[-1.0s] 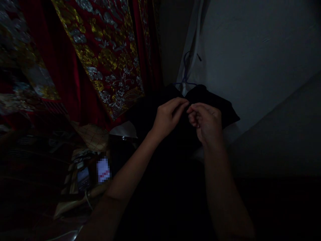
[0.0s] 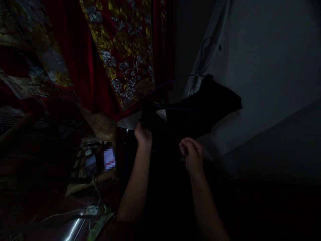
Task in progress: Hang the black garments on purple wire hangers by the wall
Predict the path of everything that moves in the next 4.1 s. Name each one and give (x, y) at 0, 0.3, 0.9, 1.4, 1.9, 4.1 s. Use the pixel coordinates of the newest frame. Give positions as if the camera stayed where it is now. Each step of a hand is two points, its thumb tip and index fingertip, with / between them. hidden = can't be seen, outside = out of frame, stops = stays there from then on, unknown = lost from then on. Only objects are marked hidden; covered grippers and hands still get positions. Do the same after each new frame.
black garment: (173, 147) (177, 161) (184, 178) (168, 162) (174, 160) (189, 134)
purple wire hanger: (188, 92) (188, 92) (188, 92) (188, 92) (188, 92) (201, 86)
left hand: (142, 121)/(147, 119) (161, 124)/(164, 128) (189, 135)/(188, 149) (164, 136)/(161, 139) (158, 119)/(151, 122) (169, 82)/(172, 82)
right hand: (183, 140)/(181, 146) (185, 138)/(186, 145) (196, 137)/(194, 137) (201, 113)/(199, 112) (218, 115)/(216, 114) (265, 98)/(231, 105)

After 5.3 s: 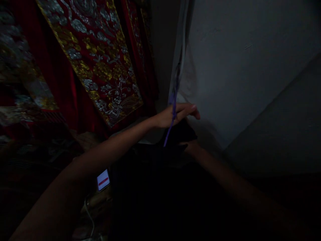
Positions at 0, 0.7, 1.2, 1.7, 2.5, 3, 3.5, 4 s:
black garment: (166, 171) (168, 139) (176, 150) (169, 142) (171, 144) (174, 149) (168, 150) (164, 157)
purple wire hanger: (172, 117) (183, 91) (179, 101) stops
left hand: (197, 104)/(197, 119) (140, 124)/(146, 123) (152, 136)/(150, 134) (164, 148)/(162, 143) (167, 151)/(168, 153) (171, 135)/(174, 130) (159, 93)/(159, 95) (137, 131)/(138, 131)

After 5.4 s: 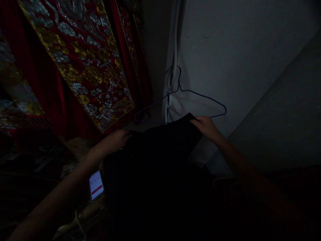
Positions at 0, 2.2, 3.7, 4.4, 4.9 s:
black garment: (155, 167) (142, 181) (171, 148) (155, 150) (162, 150)
purple wire hanger: (180, 106) (150, 121) (170, 104) (171, 102) (171, 102)
left hand: (132, 135)/(132, 139) (162, 120)/(170, 131) (151, 133)/(149, 131) (150, 153)/(152, 147) (159, 166)/(161, 162)

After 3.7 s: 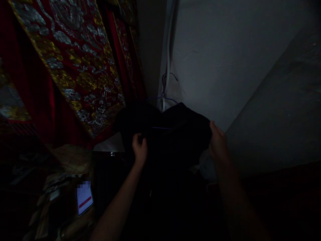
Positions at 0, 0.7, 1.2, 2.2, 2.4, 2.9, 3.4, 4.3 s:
black garment: (166, 154) (150, 157) (157, 156) (158, 161) (157, 161) (155, 160) (152, 162) (159, 196)
left hand: (146, 139)/(143, 137) (145, 160)/(146, 153) (154, 173)/(155, 169) (163, 116)/(166, 116) (161, 118)/(163, 118) (151, 115)/(154, 115) (128, 139)/(128, 144) (162, 144)/(162, 143)
right hand: (212, 121)/(207, 123) (157, 163)/(155, 175) (156, 163)/(151, 170) (168, 120)/(164, 128) (165, 122)/(161, 130) (158, 126)/(155, 134) (161, 158)/(158, 164) (158, 156)/(155, 148)

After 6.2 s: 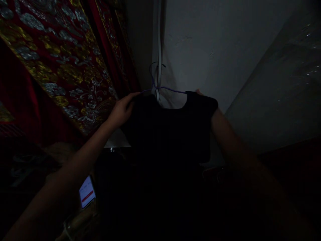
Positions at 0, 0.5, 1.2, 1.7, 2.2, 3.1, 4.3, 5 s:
black garment: (166, 151) (158, 147) (161, 146) (160, 175) (157, 142) (145, 149) (153, 145) (155, 149)
purple wire hanger: (160, 100) (158, 100) (145, 99) (161, 130) (175, 99) (159, 98) stops
left hand: (134, 102)/(140, 93) (133, 97)/(135, 97) (135, 92)/(134, 96) (185, 128)/(188, 135) (124, 124)/(130, 125) (140, 154)/(136, 148) (160, 156)/(162, 158) (152, 100)/(152, 101)

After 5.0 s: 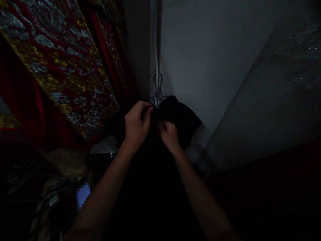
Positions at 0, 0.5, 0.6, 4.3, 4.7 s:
black garment: (153, 154) (149, 159) (149, 163) hidden (148, 175)
left hand: (150, 108)/(151, 108) (123, 141)/(125, 142) (130, 142)/(129, 141) unknown
right hand: (159, 124)/(158, 130) (155, 155)/(154, 162) (160, 153)/(159, 160) (152, 168)/(153, 166) (156, 160)/(149, 164)

